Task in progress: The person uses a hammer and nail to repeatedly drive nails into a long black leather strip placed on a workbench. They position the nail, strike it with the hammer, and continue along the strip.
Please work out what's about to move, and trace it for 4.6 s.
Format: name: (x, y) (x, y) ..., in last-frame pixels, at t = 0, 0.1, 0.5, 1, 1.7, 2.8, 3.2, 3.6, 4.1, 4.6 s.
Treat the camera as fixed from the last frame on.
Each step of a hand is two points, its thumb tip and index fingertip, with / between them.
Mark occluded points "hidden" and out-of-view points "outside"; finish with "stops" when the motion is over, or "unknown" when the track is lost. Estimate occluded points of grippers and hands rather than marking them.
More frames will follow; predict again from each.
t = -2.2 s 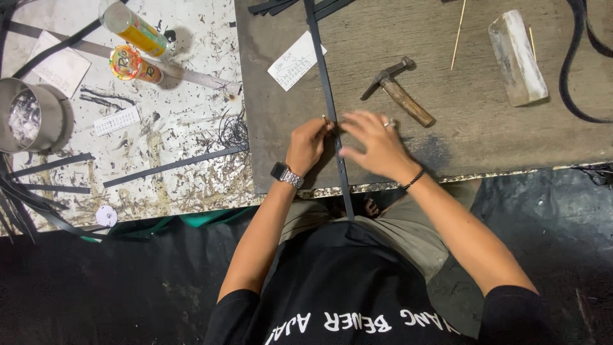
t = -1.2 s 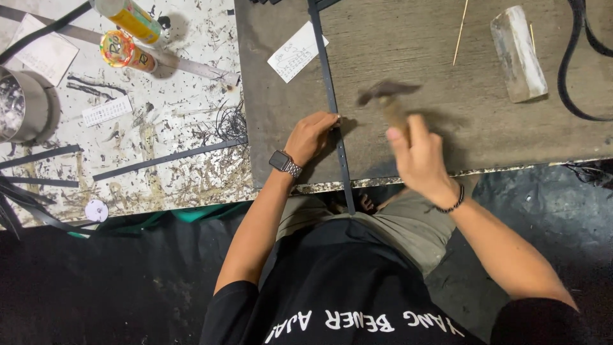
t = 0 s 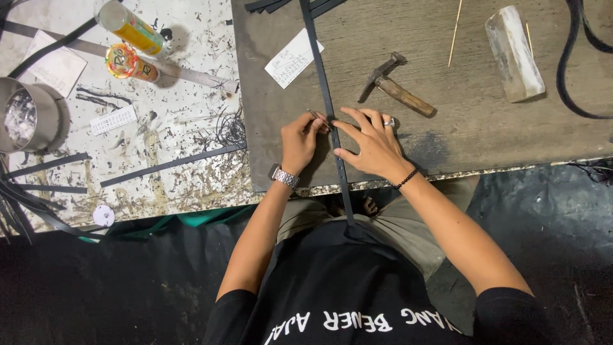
wooden-handled hammer: (393, 88) (393, 88) (393, 88) (394, 89) (379, 106) (393, 85) (393, 85) (393, 85) (391, 83) (365, 126)
thin metal nail punch: (318, 118) (318, 117) (323, 117) (328, 118) (332, 122) (317, 117) (321, 117) (322, 115) (333, 123) (335, 127)
left hand: (321, 116)/(325, 120) (321, 116)/(326, 120) (324, 121)/(328, 124) (323, 125)/(330, 126) (327, 127)/(333, 128) (322, 115)/(324, 123) (325, 116)/(327, 124) (325, 117)/(329, 123) (328, 127)/(333, 129) (328, 128)/(334, 130)
right hand: (336, 151)/(333, 124) (336, 150)/(333, 124) (337, 150)/(337, 127) (398, 100)/(405, 89) (375, 124)/(387, 116) (332, 152)/(333, 123) (333, 151)/(334, 123) (333, 152)/(336, 125) (396, 94)/(407, 84) (372, 140)/(381, 133)

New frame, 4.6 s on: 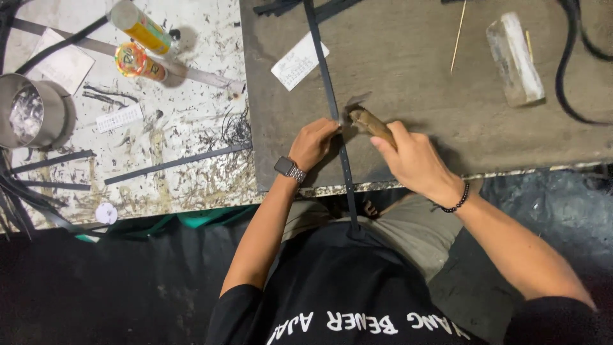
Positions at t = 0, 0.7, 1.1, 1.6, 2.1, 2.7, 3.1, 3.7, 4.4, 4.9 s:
wooden-handled hammer: (372, 124) (391, 81) (391, 81) (391, 81) (391, 81) (424, 115) (393, 85) stops
thin metal nail punch: (340, 126) (332, 112) (320, 109) (324, 112) (333, 115) (336, 117) (336, 117) (317, 103) (324, 108) (337, 117)
left hand: (333, 126)/(340, 128) (331, 113)/(332, 119) (325, 112)/(324, 109) (330, 117)/(329, 115) (335, 122)/(337, 121) (329, 123)/(337, 123) (332, 124)/(339, 121) (311, 94)/(318, 103) (331, 111)/(330, 115) (333, 121)/(338, 121)
right hand: (377, 137)/(387, 131) (340, 133)/(337, 116) (337, 143)/(335, 118) (336, 144)/(338, 119) (353, 121)/(357, 101) (398, 126)/(403, 129) (388, 98)/(405, 96) (336, 137)/(333, 113) (336, 141)/(336, 118) (377, 104)/(385, 87)

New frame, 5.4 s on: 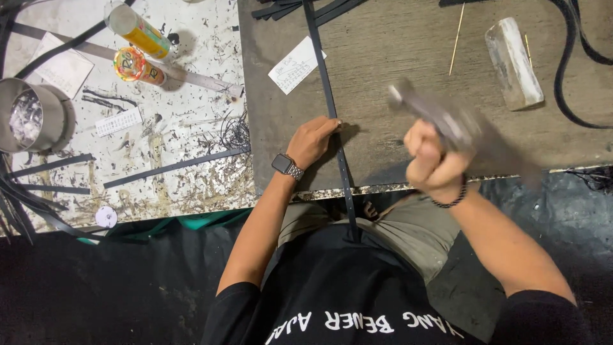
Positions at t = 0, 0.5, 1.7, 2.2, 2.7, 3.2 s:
wooden-handled hammer: (443, 127) (389, 88) (385, 89) (385, 89) (386, 85) (355, 114)
thin metal nail punch: (339, 123) (337, 123) (319, 110) (320, 111) (328, 111) (333, 116)
left hand: (331, 127)/(336, 128) (330, 128)/(339, 126) (319, 107)/(324, 111) (323, 111)/(325, 114) (327, 118)/(331, 119) (325, 120)/(333, 120)
right hand: (399, 128)/(414, 134) (381, 111)/(393, 93) (335, 152)/(334, 123) (335, 152)/(336, 121) (387, 98)/(396, 94) (356, 130)/(372, 136)

